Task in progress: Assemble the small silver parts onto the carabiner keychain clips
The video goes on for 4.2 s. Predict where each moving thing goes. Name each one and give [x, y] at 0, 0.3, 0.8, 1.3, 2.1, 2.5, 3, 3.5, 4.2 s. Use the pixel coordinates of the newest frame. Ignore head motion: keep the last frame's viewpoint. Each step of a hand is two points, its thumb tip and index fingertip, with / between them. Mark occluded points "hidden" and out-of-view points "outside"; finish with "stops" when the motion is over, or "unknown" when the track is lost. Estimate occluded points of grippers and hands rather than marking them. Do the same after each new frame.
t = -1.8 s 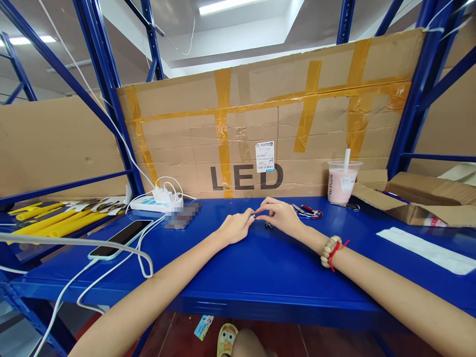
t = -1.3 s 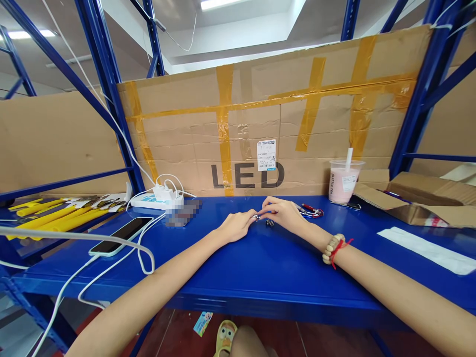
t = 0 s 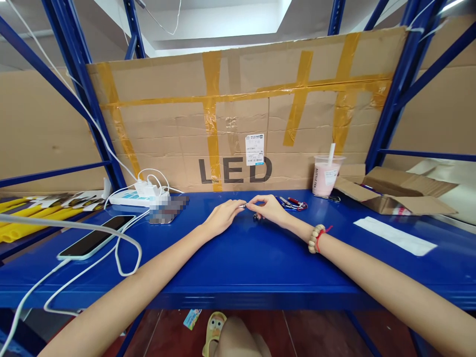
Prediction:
left hand: [242, 208]/[247, 206] [244, 209]/[246, 212] [245, 214]/[247, 218] [244, 211]/[249, 213] [240, 202]/[243, 206] [242, 204]/[245, 209] [244, 210]/[245, 212] stops
right hand: [244, 206]/[248, 208] [246, 208]/[249, 211] [246, 212]/[249, 220] [243, 209]/[250, 220] [245, 203]/[246, 201] [247, 205]/[248, 202] [248, 206]/[249, 207] [246, 210]/[250, 213] [249, 211]/[252, 213]

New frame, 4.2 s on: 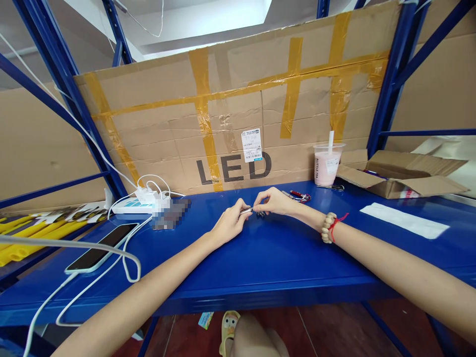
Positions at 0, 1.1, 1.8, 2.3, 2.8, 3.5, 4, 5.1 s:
blue and silver carabiner clip: [248, 210] [241, 202] [243, 204] [245, 208] [242, 207] stops
left hand: [249, 212]/[248, 213] [241, 206]/[244, 203] [242, 206]/[246, 205] [244, 210]/[249, 211] [245, 210]/[247, 209] [245, 208]/[248, 206] [242, 206]/[243, 203] [242, 208]/[243, 207]
right hand: [251, 209]/[254, 211] [248, 205]/[249, 202] [247, 204]/[248, 204] [247, 205]/[251, 208] [245, 206]/[248, 208] [246, 205]/[248, 208] [244, 205]/[246, 203] [246, 206]/[246, 204]

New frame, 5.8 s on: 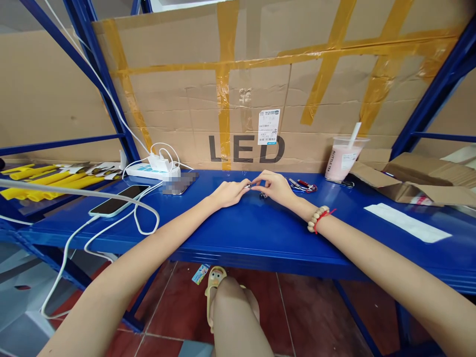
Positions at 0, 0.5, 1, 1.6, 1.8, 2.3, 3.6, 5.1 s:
right hand: [252, 187]/[253, 185] [251, 186]/[252, 183] [252, 184]/[251, 184] [254, 183]/[253, 181] [253, 182]/[252, 182] [255, 184]/[253, 185] [254, 185]/[251, 183] [279, 172]/[277, 171]

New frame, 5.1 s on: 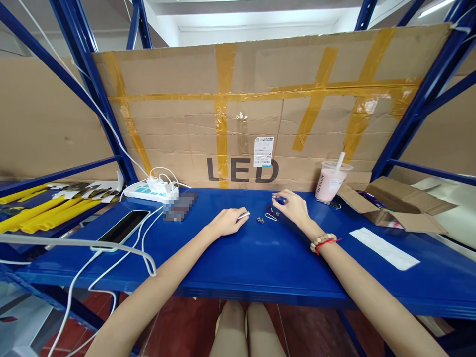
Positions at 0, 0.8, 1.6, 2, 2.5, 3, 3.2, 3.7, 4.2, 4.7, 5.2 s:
blue and silver carabiner clip: [243, 215] [251, 220] [246, 216] [249, 218] [247, 214] [241, 212] [238, 207] [240, 211] [239, 206] hidden hidden
left hand: [248, 217]/[246, 218] [252, 223]/[250, 224] [249, 219]/[247, 218] [252, 221]/[249, 221] [250, 215]/[248, 218] [245, 212]/[243, 215] [241, 208]/[241, 209] [243, 211]/[242, 211] [241, 207]/[240, 208] [185, 187]/[184, 189] [153, 196]/[153, 197]
right hand: [274, 199]/[272, 197] [263, 205]/[263, 205] [260, 209]/[260, 208] [260, 209]/[258, 211] [266, 202]/[265, 204] [270, 208]/[274, 210] [270, 209]/[275, 211] [270, 211]/[275, 212] [272, 211]/[274, 213] [272, 211]/[272, 209] [269, 208]/[270, 205]

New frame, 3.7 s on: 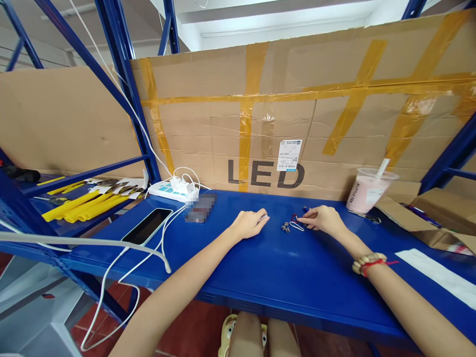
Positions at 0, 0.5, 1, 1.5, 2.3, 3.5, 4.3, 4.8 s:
blue and silver carabiner clip: [264, 217] [264, 212] hidden hidden [228, 187] [276, 221] [270, 225] [265, 222]
left hand: [268, 218]/[266, 218] [267, 214]/[264, 214] [208, 189]/[206, 191] [177, 195]/[176, 197] [229, 183]/[230, 185] [279, 224]/[275, 224] [277, 223]/[271, 224] [273, 221]/[268, 221]
right hand: [297, 220]/[302, 222] [299, 220]/[301, 222] [299, 220]/[298, 218] [296, 216]/[297, 214] [288, 214]/[285, 212] [284, 223]/[275, 215] [287, 218]/[280, 220] [288, 216]/[285, 216]

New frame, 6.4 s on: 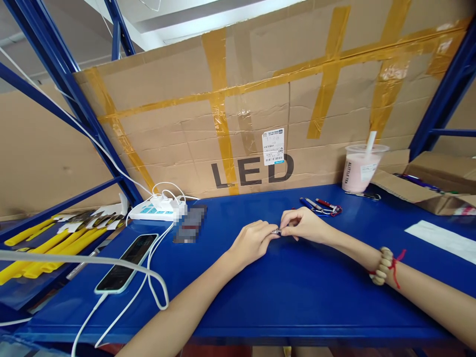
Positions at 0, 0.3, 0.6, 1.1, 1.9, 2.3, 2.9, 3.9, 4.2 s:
blue and silver carabiner clip: [276, 232] [274, 232] [276, 228] [270, 221] [276, 225] stops
red carabiner clip: [293, 224] [291, 225] [294, 222] [298, 219] [299, 217] [298, 216] [293, 220] [293, 220] [296, 224]
left hand: [278, 233]/[278, 234] [276, 233]/[275, 231] [278, 231]/[279, 227] [270, 222]/[275, 222] [275, 226]/[280, 228] [276, 225]/[279, 225] [278, 227]/[279, 226] [274, 228]/[281, 225] [275, 230]/[281, 231]
right hand: [278, 234]/[282, 234] [275, 234]/[280, 235] [276, 229]/[280, 232] [279, 223]/[277, 220] [287, 220]/[280, 224] [287, 222]/[280, 223] [283, 224]/[283, 227] [281, 226]/[284, 229] [280, 228]/[285, 237]

